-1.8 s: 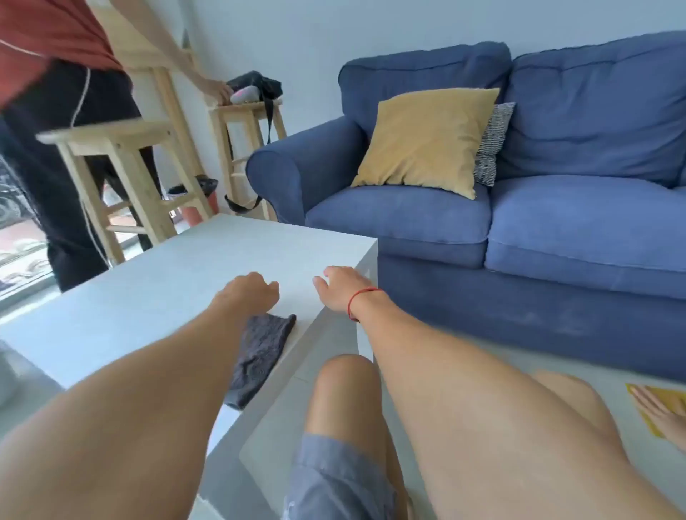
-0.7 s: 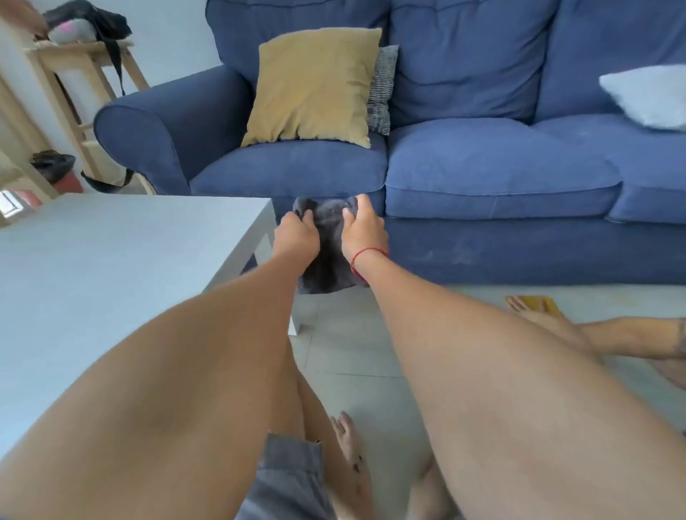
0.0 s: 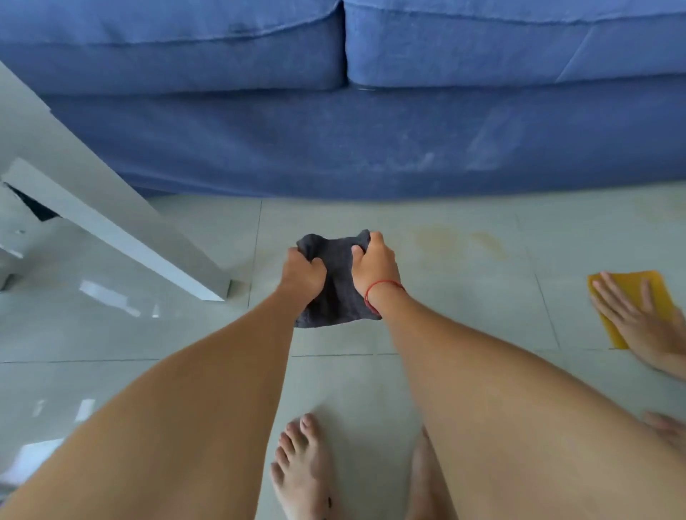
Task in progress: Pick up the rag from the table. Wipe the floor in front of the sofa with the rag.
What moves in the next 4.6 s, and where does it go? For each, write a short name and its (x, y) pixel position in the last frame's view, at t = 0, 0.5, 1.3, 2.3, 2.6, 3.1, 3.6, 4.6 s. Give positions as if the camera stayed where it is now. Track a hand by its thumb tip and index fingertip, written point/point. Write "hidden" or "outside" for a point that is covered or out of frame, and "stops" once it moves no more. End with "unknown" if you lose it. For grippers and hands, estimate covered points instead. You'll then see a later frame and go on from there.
dark gray rag: (338, 280) (345, 292) (336, 286) (383, 294) (405, 263) (388, 269) (451, 261) (479, 275)
left hand: (313, 261)/(303, 256) (280, 259)/(261, 242) (277, 262)/(267, 242) (322, 246)/(315, 222) (335, 254)/(329, 232) (332, 254)/(328, 233) (373, 245)/(367, 226) (403, 249)/(396, 229)
right hand: (358, 243)/(366, 243) (314, 300)/(321, 271) (315, 289)/(310, 270) (367, 299)/(363, 274) (382, 259)/(390, 235) (371, 273)/(368, 253) (432, 252)/(435, 230) (462, 263)/(467, 241)

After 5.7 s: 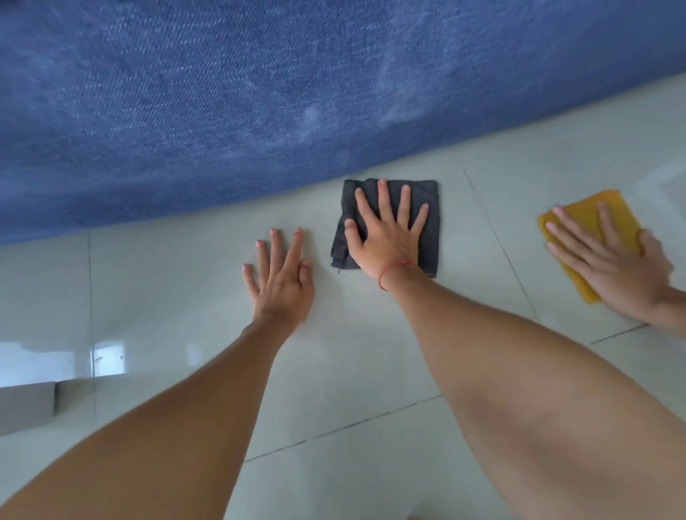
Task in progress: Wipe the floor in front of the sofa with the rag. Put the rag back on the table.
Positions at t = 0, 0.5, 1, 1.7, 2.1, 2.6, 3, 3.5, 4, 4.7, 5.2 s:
dark gray rag: (388, 226) (368, 303) (363, 249) (349, 291) (207, 317) (348, 279) (257, 301) (260, 301) (273, 384) hidden hidden
left hand: (303, 260)/(297, 227) (254, 283)/(237, 252) (249, 281)/(236, 250) (145, 338)/(125, 309) (142, 339)/(122, 307) (142, 343)/(125, 309) (141, 342)/(123, 310) (242, 295)/(223, 301) (240, 389)/(227, 378) unknown
right hand: (350, 225)/(361, 192) (345, 314)/(332, 287) (327, 242)/(334, 214) (318, 290)/(322, 257) (165, 339)/(165, 306) (318, 275)/(326, 244) (213, 316)/(213, 282) (276, 277)/(303, 268) (302, 354)/(318, 345) unknown

